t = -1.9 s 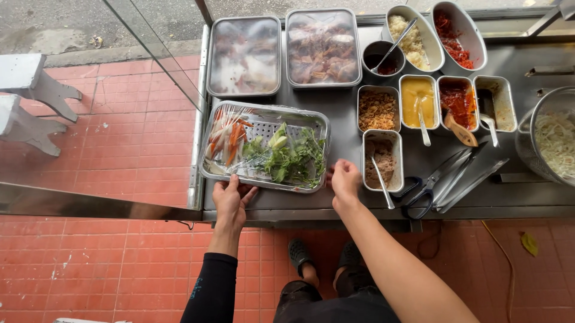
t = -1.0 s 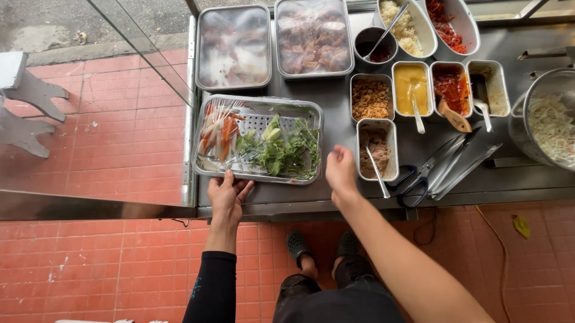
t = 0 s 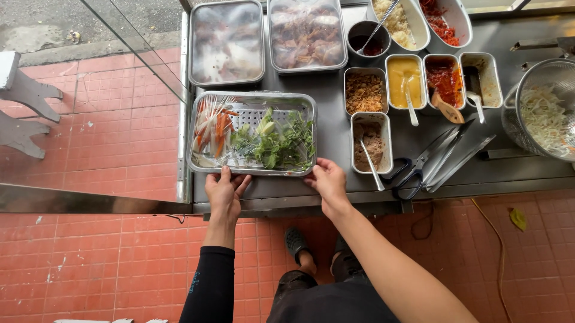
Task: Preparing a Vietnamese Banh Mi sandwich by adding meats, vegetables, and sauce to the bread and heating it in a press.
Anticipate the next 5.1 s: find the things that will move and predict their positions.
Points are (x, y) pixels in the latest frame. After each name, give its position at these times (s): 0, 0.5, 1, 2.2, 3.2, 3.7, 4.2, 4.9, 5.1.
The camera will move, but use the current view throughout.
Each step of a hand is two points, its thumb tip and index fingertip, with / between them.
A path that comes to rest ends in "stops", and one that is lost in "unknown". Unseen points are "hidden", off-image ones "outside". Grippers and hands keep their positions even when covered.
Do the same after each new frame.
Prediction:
left hand: (224, 166)/(227, 169) (231, 168)/(234, 169) (222, 184)/(229, 184) (222, 181)/(218, 188) (205, 189)/(210, 192) (215, 187)/(219, 187) (202, 183)/(193, 176) (204, 189)/(203, 183) (208, 193)/(207, 187)
right hand: (317, 165)/(315, 159) (311, 159)/(310, 158) (283, 155)/(282, 158) (289, 156)/(288, 160) (286, 155)/(287, 159) (287, 157)/(287, 160) (286, 157)/(287, 162) (288, 155)/(288, 158) (286, 176)/(281, 180)

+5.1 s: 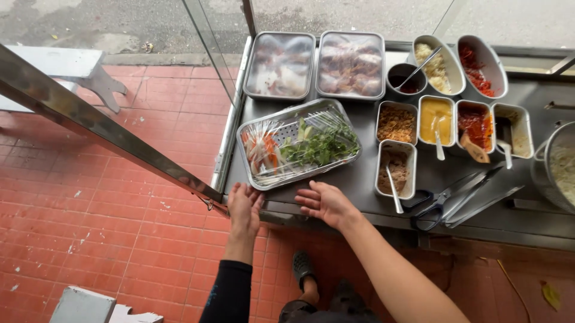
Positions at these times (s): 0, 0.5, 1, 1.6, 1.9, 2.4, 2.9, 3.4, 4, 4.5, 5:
plastic-wrapped metal vegetable tray: (298, 144) (298, 144) (296, 140) (296, 130) (295, 138) (294, 143) (296, 143) (297, 142) (305, 160) (321, 169) (306, 91)
left hand: (242, 185)/(240, 181) (258, 187)/(256, 184) (255, 175)/(266, 182) (305, 111)/(311, 96) (313, 109)/(318, 110) (302, 106)/(309, 94) (265, 103)/(267, 94) (264, 124)/(255, 110) (259, 172)/(257, 167) (274, 200)/(280, 192) (261, 123)/(270, 121)
right hand: (314, 182)/(309, 186) (349, 177)/(354, 171) (348, 172)/(341, 171) (347, 130)/(358, 123) (353, 141)/(356, 132) (352, 144)/(351, 137) (348, 141)/(354, 129) (354, 123)/(363, 116) (331, 187)/(328, 185) (358, 187)/(355, 176) (339, 109)/(330, 99)

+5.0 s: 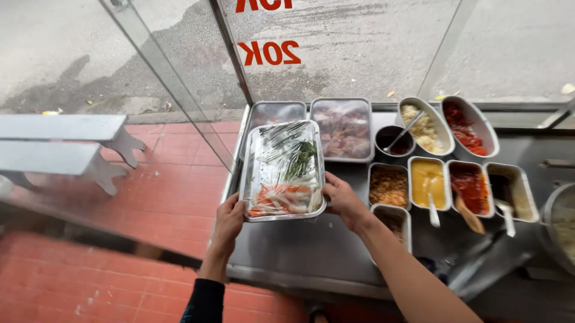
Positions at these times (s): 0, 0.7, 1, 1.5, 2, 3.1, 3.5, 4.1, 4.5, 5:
plastic-wrapped metal vegetable tray: (284, 170) (278, 124) (274, 125) (272, 128) (271, 157) (251, 186) stops
stainless steel drawer: hidden hidden hidden hidden hidden outside outside (306, 301) outside outside
left hand: (243, 200)/(253, 197) (240, 145)/(233, 146) (247, 155)/(250, 154) (241, 158)/(243, 156) (237, 192)/(246, 189) outside outside (266, 290)/(271, 285) outside outside
right hand: (317, 188)/(310, 175) (303, 149)/(304, 135) (298, 155)/(295, 161) (299, 145)/(286, 151) (302, 182)/(303, 184) outside outside (356, 313)/(351, 310) outside outside

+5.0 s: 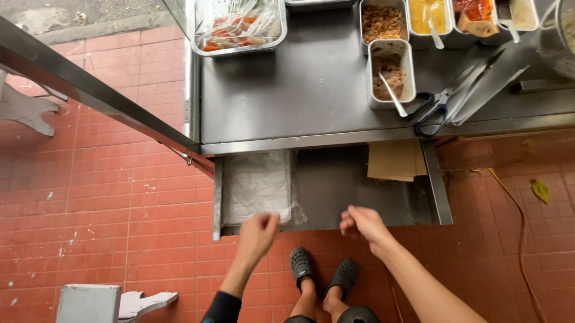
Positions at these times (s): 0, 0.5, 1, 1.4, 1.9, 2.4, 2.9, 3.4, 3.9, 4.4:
white plastic bag: (257, 187) (257, 187) (257, 187) (257, 176) (247, 175) (252, 177) (257, 194) (322, 229) (380, 199) (338, 181)
left hand: (276, 215)/(275, 224) (262, 190)/(257, 173) (247, 179)/(246, 179) (258, 179)/(256, 179) (250, 174)/(254, 172) (256, 182)/(255, 182) (219, 177)/(229, 176) (307, 235)/(297, 199) (255, 194)/(254, 179) (258, 145)/(252, 148)
right hand: (351, 208)/(342, 216) (286, 198)/(270, 184) (276, 200)/(267, 181) (270, 200)/(266, 184) (263, 193)/(259, 182) (263, 193)/(259, 181) (281, 157)/(264, 164) (329, 206)/(323, 205) (383, 170)/(377, 173) (345, 172)/(352, 173)

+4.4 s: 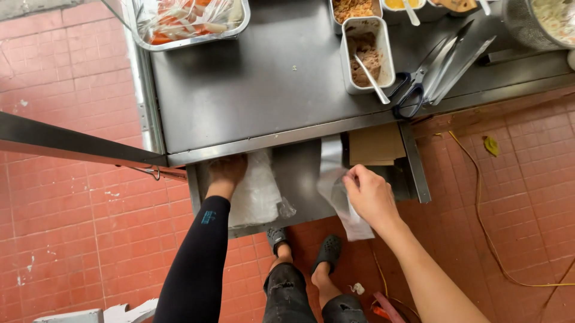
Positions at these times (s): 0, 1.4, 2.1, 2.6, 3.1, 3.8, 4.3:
white plastic bag: (340, 188) (389, 240) (392, 237) (378, 251) (346, 252) (311, 170) (310, 154)
left hand: (242, 152)/(236, 155) (353, 281)/(325, 259) (344, 246)/(325, 205) (336, 279)/(309, 231) (358, 247)/(357, 234) (324, 192)/(315, 178) (311, 171)/(317, 144)
right hand: (345, 178)/(351, 177) (428, 193)/(408, 193) (427, 202)/(442, 198) (410, 240)/(414, 216) (388, 242)/(378, 214) (342, 190)/(350, 162) (373, 159)/(399, 151)

